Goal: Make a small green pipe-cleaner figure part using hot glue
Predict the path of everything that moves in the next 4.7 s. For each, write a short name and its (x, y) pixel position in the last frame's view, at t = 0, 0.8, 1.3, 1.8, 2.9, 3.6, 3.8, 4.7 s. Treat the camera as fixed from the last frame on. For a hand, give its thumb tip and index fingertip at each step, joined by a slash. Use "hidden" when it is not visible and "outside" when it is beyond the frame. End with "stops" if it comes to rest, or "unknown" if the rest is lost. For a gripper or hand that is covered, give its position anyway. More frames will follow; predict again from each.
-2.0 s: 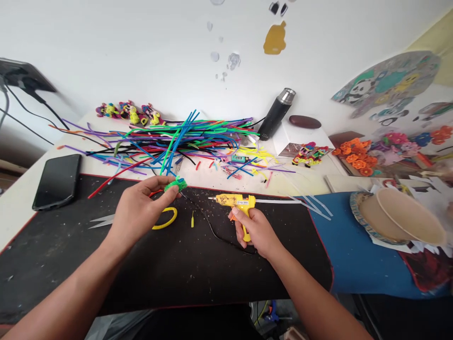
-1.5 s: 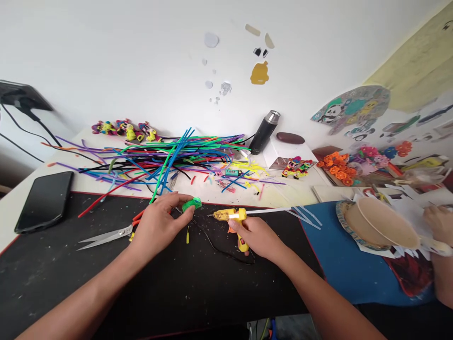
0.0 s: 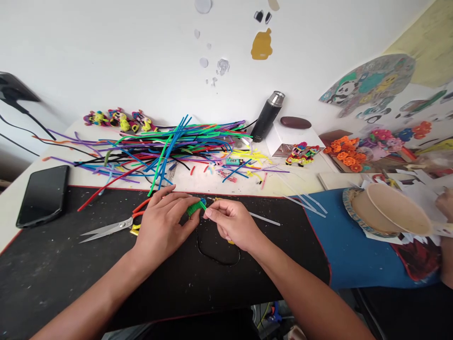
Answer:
green coiled pipe-cleaner piece: (197, 207) (197, 207) (197, 206) (196, 207) (190, 220) stops
left hand: (198, 207)/(202, 204) (198, 210)/(199, 203) (201, 209)/(199, 206) (200, 207)/(199, 205) (194, 211)/(195, 229) (194, 211)/(196, 225) (195, 211)/(197, 226) (192, 209)/(195, 230)
right hand: (204, 210)/(207, 218) (203, 210)/(207, 219) (202, 210)/(206, 219) (201, 208)/(208, 220) (194, 217)/(201, 218) stops

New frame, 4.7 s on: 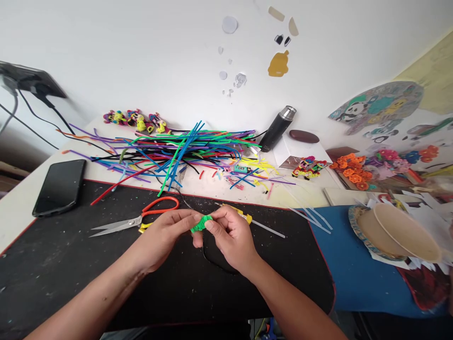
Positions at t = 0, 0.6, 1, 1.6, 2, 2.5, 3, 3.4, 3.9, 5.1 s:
green coiled pipe-cleaner piece: (202, 223) (198, 228) (199, 229) (202, 225) (202, 228) (202, 234) (198, 227) (197, 227) (197, 223) (192, 221)
left hand: (205, 213)/(205, 234) (203, 237)/(205, 219) (204, 239)/(204, 227) (205, 233)/(203, 214) (202, 225)/(204, 235) (202, 231)/(204, 238) (202, 232)/(201, 230) (202, 230)/(199, 234) (202, 226)/(198, 227) (196, 227)/(194, 221)
right hand: (207, 221)/(211, 225) (205, 227)/(210, 231) (206, 228)/(211, 232) (208, 225)/(213, 227) (207, 231)/(209, 230) (202, 238)/(207, 232) (205, 232)/(212, 239) (202, 232)/(209, 238) (204, 229)/(210, 236) (210, 221)/(212, 229)

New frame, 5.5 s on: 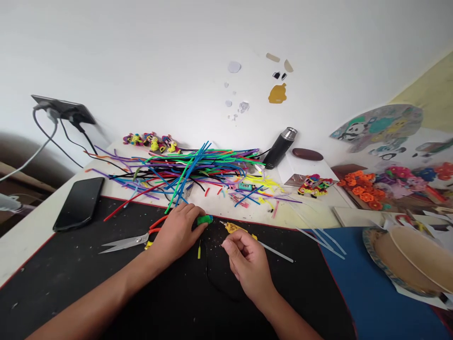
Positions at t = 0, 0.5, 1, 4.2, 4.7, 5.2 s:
long green pipe cleaner: (179, 182) (179, 182) (179, 182) hidden hidden (50, 217)
bunch of blue pipe cleaners: (190, 172) (190, 172) (190, 172) (190, 172) (153, 224) (156, 215)
left hand: (206, 223)/(204, 221) (207, 226)/(207, 221) (170, 197)/(164, 206) unknown
right hand: (225, 238)/(226, 250) (235, 236)/(235, 248) (243, 237)/(241, 249) (189, 240)/(195, 248) (137, 249)/(160, 230) (144, 227)/(149, 219)

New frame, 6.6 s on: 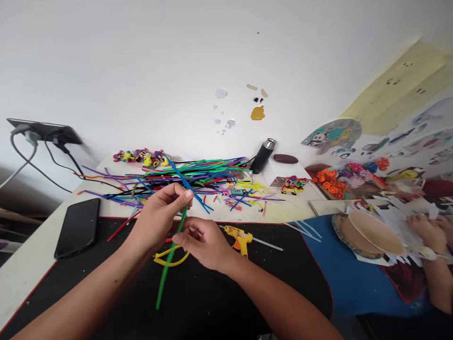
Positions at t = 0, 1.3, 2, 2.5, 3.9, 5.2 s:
yellow hot glue gun: (240, 236) (240, 236) (257, 229) (254, 225) (243, 228) (243, 230)
long green pipe cleaner: (171, 255) (248, 253) (249, 272) (205, 280) (204, 272) (205, 274)
left hand: (196, 190)/(185, 204) (249, 258)/(248, 271) (259, 268)/(268, 267) (228, 229)/(225, 232) (223, 222)/(214, 226) (225, 221)/(215, 224)
right hand: (168, 238)/(179, 241) (249, 245)/(247, 256) (252, 235)/(240, 241) (250, 233)/(238, 235) (238, 230)/(240, 253) (239, 232)/(239, 256)

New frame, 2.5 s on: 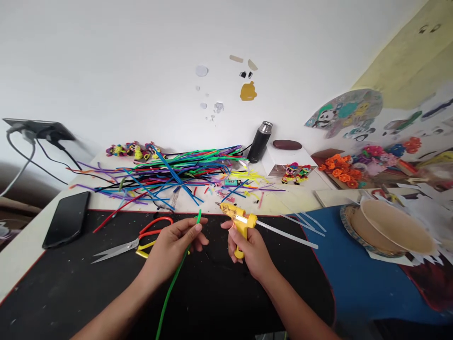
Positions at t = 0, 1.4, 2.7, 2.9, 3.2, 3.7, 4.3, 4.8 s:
yellow hot glue gun: (241, 218) (226, 221) (227, 223) stops
long green pipe cleaner: (175, 278) (175, 269) (176, 270) (176, 271) (176, 270) (178, 269) stops
left hand: (205, 223)/(208, 225) (201, 215)/(194, 219) (203, 214)/(196, 217) (203, 213)/(196, 216) (203, 213)/(196, 215) stops
right hand: (230, 227)/(223, 228) (216, 224)/(221, 249) (216, 226)/(221, 252) stops

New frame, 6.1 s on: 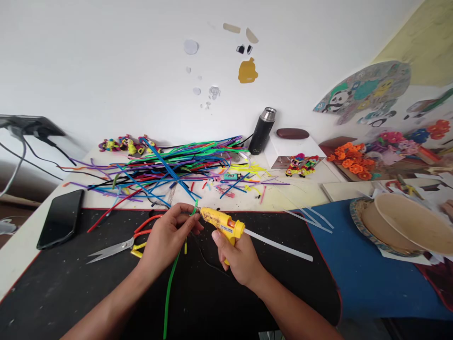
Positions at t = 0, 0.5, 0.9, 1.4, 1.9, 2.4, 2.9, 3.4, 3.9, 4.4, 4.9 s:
yellow hot glue gun: (226, 225) (228, 221) (228, 221) (232, 219) (242, 220) (238, 224) stops
green coiled pipe-cleaner piece: (193, 218) (193, 218) (193, 218) (193, 218) (193, 218) (193, 218) (193, 218) (193, 218) (193, 218) (189, 214) (178, 215)
long green pipe cleaner: (172, 271) (172, 271) (172, 272) (169, 267) (166, 264) (174, 267) (198, 271) (204, 273) (224, 275) (214, 276) (211, 268)
left hand: (204, 213)/(195, 214) (202, 215)/(195, 215) (200, 214)/(193, 215) (194, 210)/(187, 211) (178, 212)/(174, 216) (186, 218)/(184, 221) (195, 225)/(194, 226) (188, 225)/(197, 217) (193, 223)/(194, 214) (192, 215)/(193, 204) (178, 214)/(184, 201)
right hand: (213, 230)/(215, 249) (215, 225)/(218, 246) (215, 226)/(217, 245) (221, 224)/(220, 242) (238, 215)/(224, 234) (240, 233)/(249, 249) (193, 226)/(195, 241) (195, 230)/(195, 242) (216, 229)/(216, 243) (203, 238)/(205, 252) (198, 235)/(202, 250)

